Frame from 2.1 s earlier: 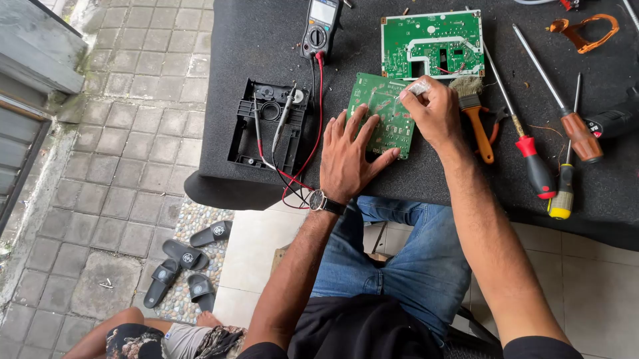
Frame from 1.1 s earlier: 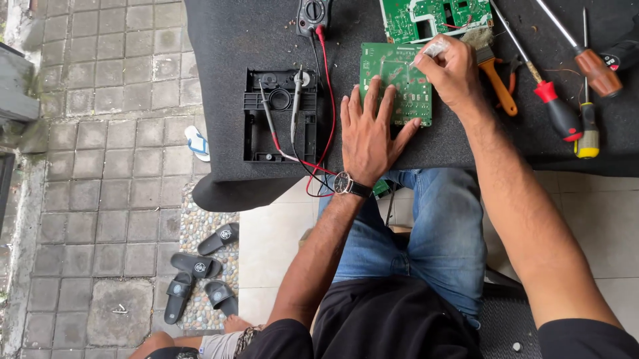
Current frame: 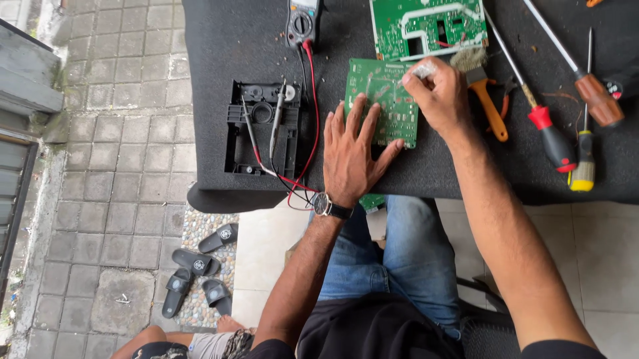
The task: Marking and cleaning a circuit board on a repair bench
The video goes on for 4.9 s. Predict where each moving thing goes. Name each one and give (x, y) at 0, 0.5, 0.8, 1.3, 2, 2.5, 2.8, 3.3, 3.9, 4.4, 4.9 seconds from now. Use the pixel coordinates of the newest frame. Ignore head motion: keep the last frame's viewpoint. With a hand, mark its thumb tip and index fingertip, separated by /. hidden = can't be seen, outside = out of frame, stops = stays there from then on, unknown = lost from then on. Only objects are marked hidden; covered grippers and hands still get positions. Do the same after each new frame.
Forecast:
small whitish scraping tool: (422, 70) (423, 74) (409, 61) (410, 70) (410, 76) (409, 73) (410, 74) (399, 81) (397, 78) (398, 77) (400, 83)
plain green circuit board: (381, 103) (386, 102) (388, 106) (389, 107) (388, 108) (388, 107) (392, 114) (384, 118) stops
left hand: (400, 143)/(377, 106) (383, 85)/(364, 61) (379, 76)/(374, 59) (378, 70)/(373, 57) (377, 77)/(373, 58) (378, 75)/(373, 58) (379, 79)/(380, 59) (381, 77)/(377, 58) stops
right hand: (405, 76)/(408, 84) (405, 79)/(406, 83) (397, 68)/(397, 70) (399, 78)/(399, 81) (399, 84)/(398, 86) (399, 78)/(400, 84) (399, 81)/(402, 85) (395, 90)/(396, 89) (394, 83)/(393, 84) (396, 82)/(396, 84) (393, 88)/(391, 90)

